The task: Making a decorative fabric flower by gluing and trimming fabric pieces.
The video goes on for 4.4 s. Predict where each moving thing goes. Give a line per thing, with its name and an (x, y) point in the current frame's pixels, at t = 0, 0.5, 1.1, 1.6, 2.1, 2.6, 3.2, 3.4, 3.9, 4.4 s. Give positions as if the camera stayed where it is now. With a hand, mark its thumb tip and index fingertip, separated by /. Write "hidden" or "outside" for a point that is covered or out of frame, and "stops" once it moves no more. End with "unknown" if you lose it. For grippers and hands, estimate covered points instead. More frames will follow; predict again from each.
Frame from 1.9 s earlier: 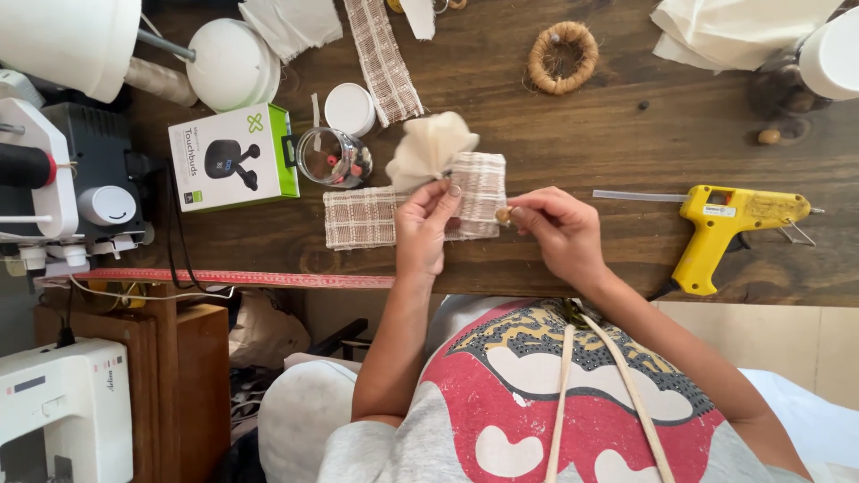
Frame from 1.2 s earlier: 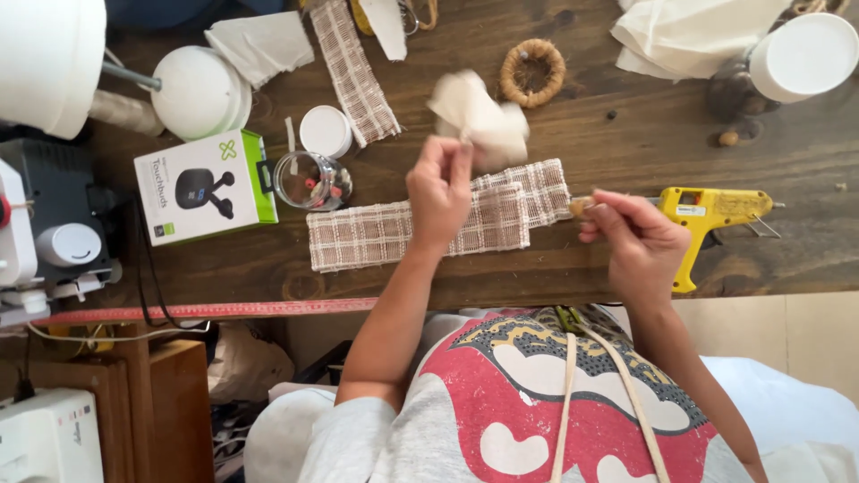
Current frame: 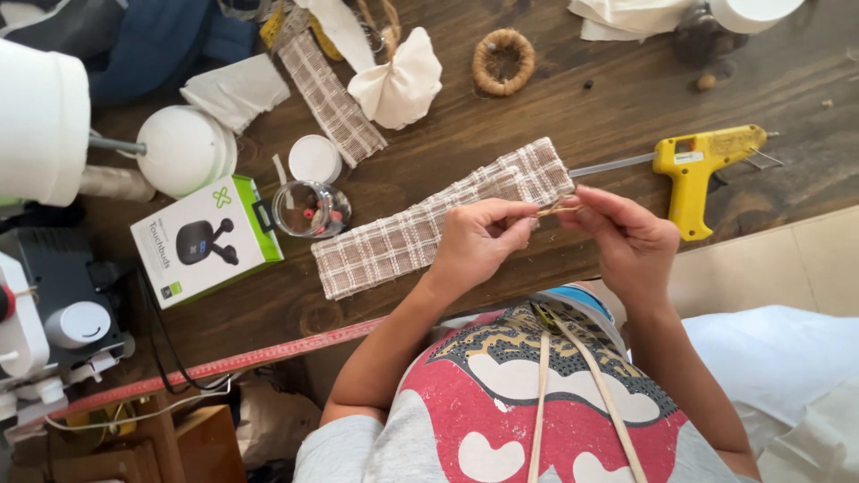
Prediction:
twine with wooden bead: (556, 208) (604, 193) (605, 173) (596, 179) (614, 163) (587, 202) (592, 173) (552, 212) (552, 223) (504, 249)
long plaid fabric strip: (436, 223) (436, 223) (436, 223) (436, 223) (436, 223) (450, 217) (456, 232) (449, 237) (524, 160) (521, 161)
left hand: (530, 224)/(536, 206) (585, 216)/(587, 194) (599, 188)/(588, 162) (617, 185)/(602, 143) (556, 142)/(540, 112) (521, 186)/(510, 143) (497, 210)/(496, 205) (490, 221)/(481, 227) (467, 224)/(491, 215) (501, 264)/(500, 226)
right hand: (582, 211)/(582, 190) (629, 188)/(624, 175) (643, 169)/(658, 143) (616, 183)/(601, 173) (621, 157)/(614, 167) (597, 194)/(586, 188) (595, 171)/(580, 159) (555, 202)/(542, 192) (556, 218)/(557, 210) (507, 243)/(503, 236)

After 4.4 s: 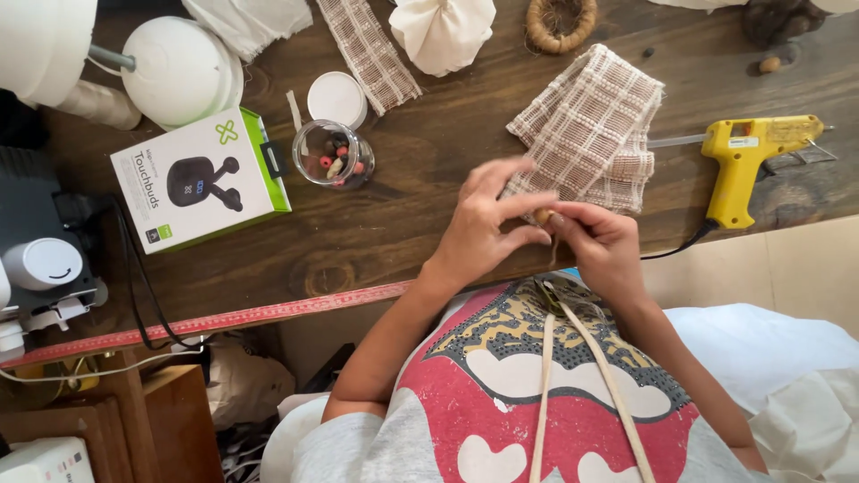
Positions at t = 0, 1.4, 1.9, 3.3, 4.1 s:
twine with wooden bead: (548, 223) (547, 176) (522, 174) (464, 180) (460, 183)
long plaid fabric strip: (591, 127) (598, 126) (575, 113) (533, 150) (532, 155)
left hand: (550, 237)/(555, 197) (531, 185)/(529, 179) (517, 184)/(513, 183) (458, 186)/(458, 183) (462, 186)/(461, 190)
right hand: (553, 217)/(549, 209) (573, 193)/(613, 170) (530, 165)/(549, 148) (464, 191)/(462, 174) (468, 194)/(466, 187)

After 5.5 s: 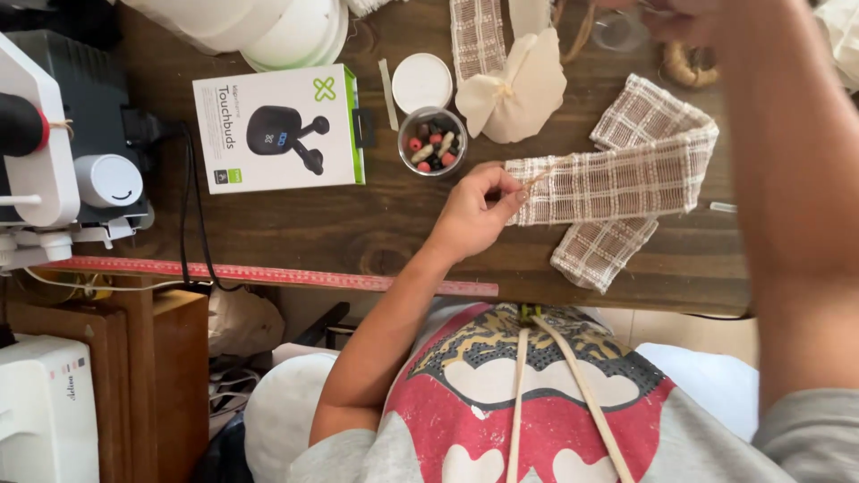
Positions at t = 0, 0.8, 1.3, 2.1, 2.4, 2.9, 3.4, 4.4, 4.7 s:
twine with wooden bead: (526, 185) (532, 172) (526, 177) (526, 182) (527, 181) (535, 180) (531, 196) (549, 171) (533, 164)
metal scissors: hidden (605, 278) (601, 266) (576, 279) (576, 278) (578, 276) (565, 273) (586, 263) (643, 259)
left hand: (524, 191)/(516, 200) (521, 188)/(519, 185) (519, 194)/(513, 197) (519, 196)/(513, 198) (519, 197)/(513, 199) (523, 195)/(523, 191) (521, 200)/(520, 197) (543, 199)/(539, 199) (524, 190)/(517, 192)

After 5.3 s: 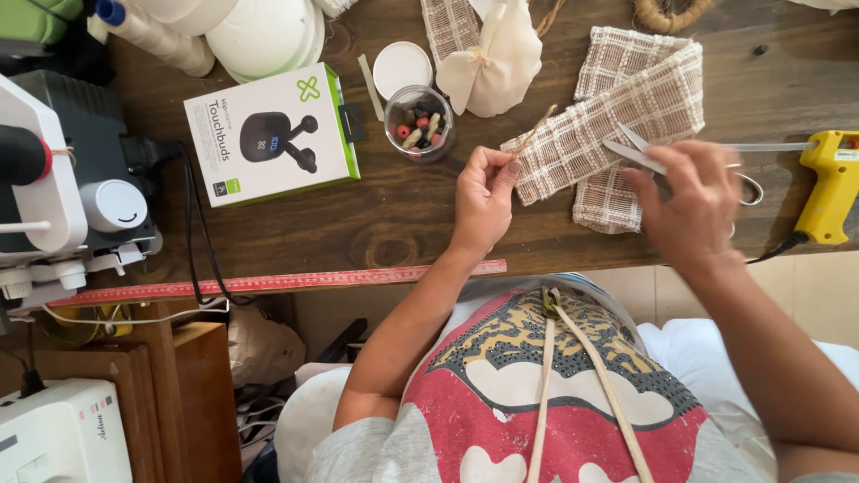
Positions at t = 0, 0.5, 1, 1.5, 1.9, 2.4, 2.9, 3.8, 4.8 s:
twine with wooden bead: (525, 141) (534, 147) (559, 184) (555, 184) (561, 179) (560, 188) (565, 187) (553, 165) (554, 149)
left hand: (516, 162)/(513, 165) (528, 167)/(526, 161) (518, 170)/(524, 155) (561, 203)/(554, 184) (559, 188)/(558, 179) (552, 173)/(556, 170) (558, 188)/(547, 167) (536, 169)/(522, 154) (548, 163)/(535, 142)
right hand: (615, 173)/(639, 151) (530, 152)/(533, 150) (566, 194)/(563, 187) (563, 193)/(562, 183) (557, 198)/(568, 178) (556, 211)/(572, 191) (551, 204)/(571, 175) (562, 164)/(564, 164) (561, 142)/(560, 142)

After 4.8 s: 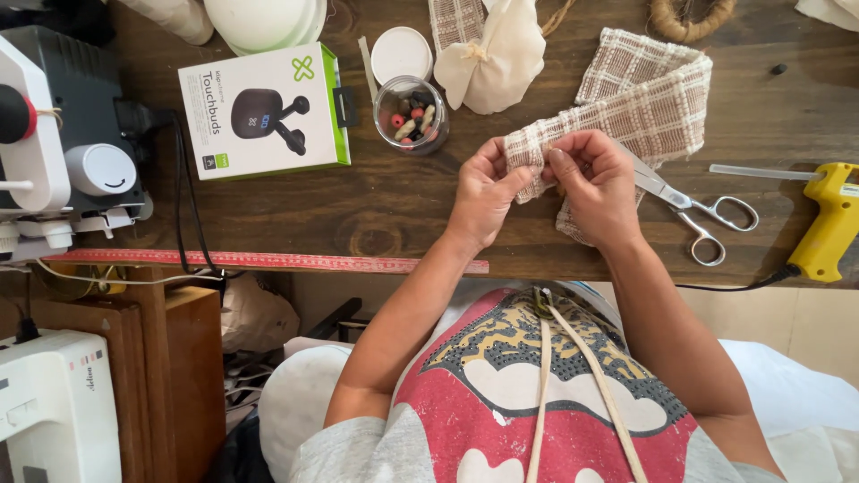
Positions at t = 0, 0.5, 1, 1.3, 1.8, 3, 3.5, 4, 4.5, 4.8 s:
twine with wooden bead: (546, 156) (539, 162) (542, 162) (551, 159) (550, 169) (540, 171) (546, 169) (559, 182) (560, 183) (553, 174)
metal scissors: (675, 197) (675, 197) (675, 197) (675, 197) (675, 197) (675, 197) (675, 197) (675, 199) (644, 233) (581, 236)
left hand: (540, 169)/(529, 146) (538, 161)/(532, 149) (537, 162)/(527, 149) (545, 166)/(538, 148) (526, 166)/(508, 147) (531, 171)/(514, 144) (536, 169)/(514, 142) (535, 167)/(506, 146) (531, 164)/(499, 143) (530, 164)/(499, 140)
right hand: (554, 149)/(554, 148) (543, 167)/(549, 158) (546, 167)/(550, 161) (557, 164)/(562, 153) (554, 169)/(557, 168) (543, 176)/(550, 176) (547, 168)/(554, 162) (615, 180)/(642, 159) (610, 217)/(611, 215) (543, 201)/(546, 229)

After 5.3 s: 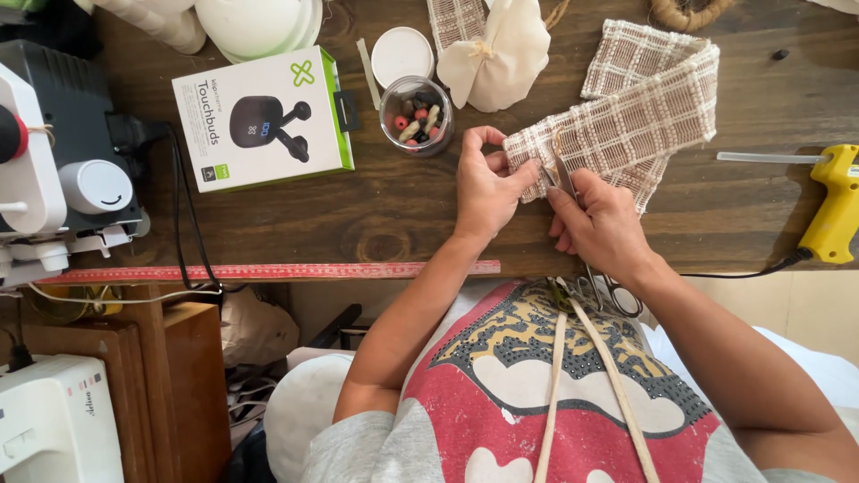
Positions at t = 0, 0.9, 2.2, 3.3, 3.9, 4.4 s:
twine with wooden bead: (560, 164) (568, 185) (568, 179) (566, 174) stops
metal scissors: (584, 228) (615, 230) (592, 245) (575, 244) (578, 239) (589, 243)
left hand: (535, 161)/(504, 140) (539, 179)/(517, 164) (544, 173)/(517, 145) stops
right hand: (550, 188)/(554, 214) (558, 192)/(565, 204) (582, 233)/(579, 231) (555, 211)/(556, 218) (556, 208)/(559, 211) (565, 211)/(568, 215)

